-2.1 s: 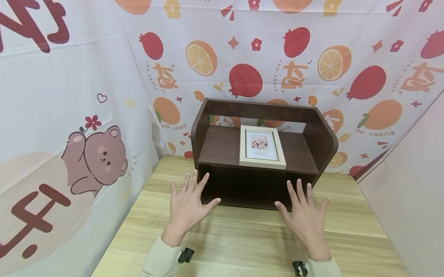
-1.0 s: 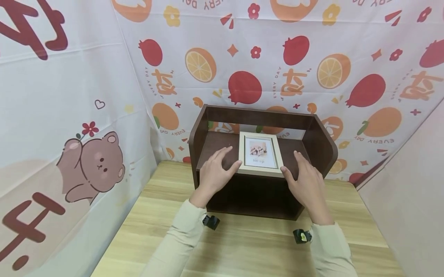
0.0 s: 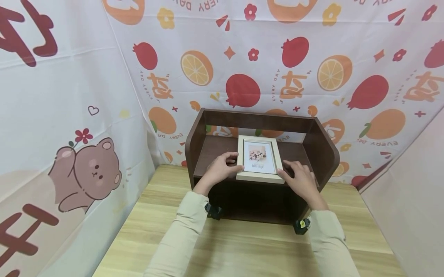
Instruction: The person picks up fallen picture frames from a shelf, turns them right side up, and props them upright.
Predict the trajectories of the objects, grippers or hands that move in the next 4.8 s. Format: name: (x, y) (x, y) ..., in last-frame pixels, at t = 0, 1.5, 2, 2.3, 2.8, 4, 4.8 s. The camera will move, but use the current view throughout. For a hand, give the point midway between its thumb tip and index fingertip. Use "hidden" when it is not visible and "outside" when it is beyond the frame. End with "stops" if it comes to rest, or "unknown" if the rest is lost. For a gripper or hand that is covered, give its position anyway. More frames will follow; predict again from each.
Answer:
cream wooden picture frame: (259, 158) (259, 157) (260, 155) (260, 152) (260, 149) (265, 146) (267, 149)

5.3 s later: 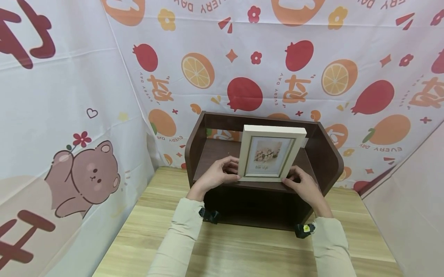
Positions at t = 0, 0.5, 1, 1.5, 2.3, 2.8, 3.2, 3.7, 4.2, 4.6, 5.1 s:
left hand: (229, 170) (231, 173) (234, 176) (235, 178) (237, 179) (237, 179) (237, 178) (236, 178) (236, 179) (235, 178) (239, 176)
right hand: (272, 176) (272, 173) (273, 171) (273, 170) (273, 170) (272, 169) (272, 168) (279, 149) (255, 127) (246, 132) (248, 134)

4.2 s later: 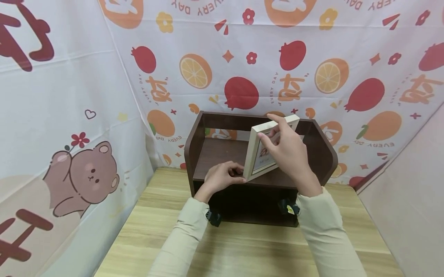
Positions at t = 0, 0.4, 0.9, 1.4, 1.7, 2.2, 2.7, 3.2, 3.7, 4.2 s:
cream wooden picture frame: (269, 148) (269, 148) (271, 148) (275, 149) (277, 150) (283, 149) (287, 148) (292, 147) (295, 147) (297, 146)
left hand: (235, 177) (234, 176) (238, 174) (242, 175) (246, 177) (258, 176) (264, 175) (270, 176) (275, 177) (277, 176)
right hand: (252, 126) (243, 130) (246, 132) (251, 133) (255, 134) (267, 135) (276, 134) (285, 135) (291, 134) (294, 135)

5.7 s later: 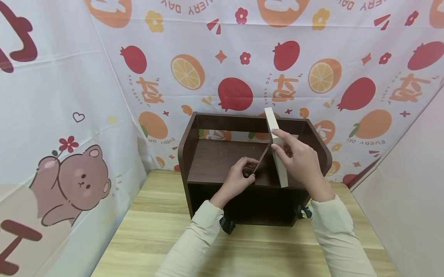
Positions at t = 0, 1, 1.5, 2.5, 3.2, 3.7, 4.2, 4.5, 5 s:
left hand: (246, 170) (244, 166) (241, 163) (236, 156) (232, 157) (242, 169) (247, 171) stops
right hand: (262, 140) (263, 136) (256, 133) (246, 130) stops

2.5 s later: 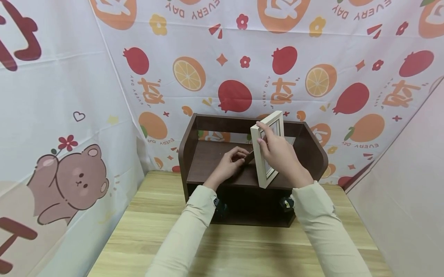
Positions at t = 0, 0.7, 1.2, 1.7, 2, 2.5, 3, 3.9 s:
left hand: (235, 156) (231, 158) (241, 169) (246, 171) (248, 171) (247, 170) (241, 169) (229, 164)
right hand: (245, 131) (244, 130) (244, 131) (243, 131) (243, 132) (242, 131) (243, 126) (267, 120)

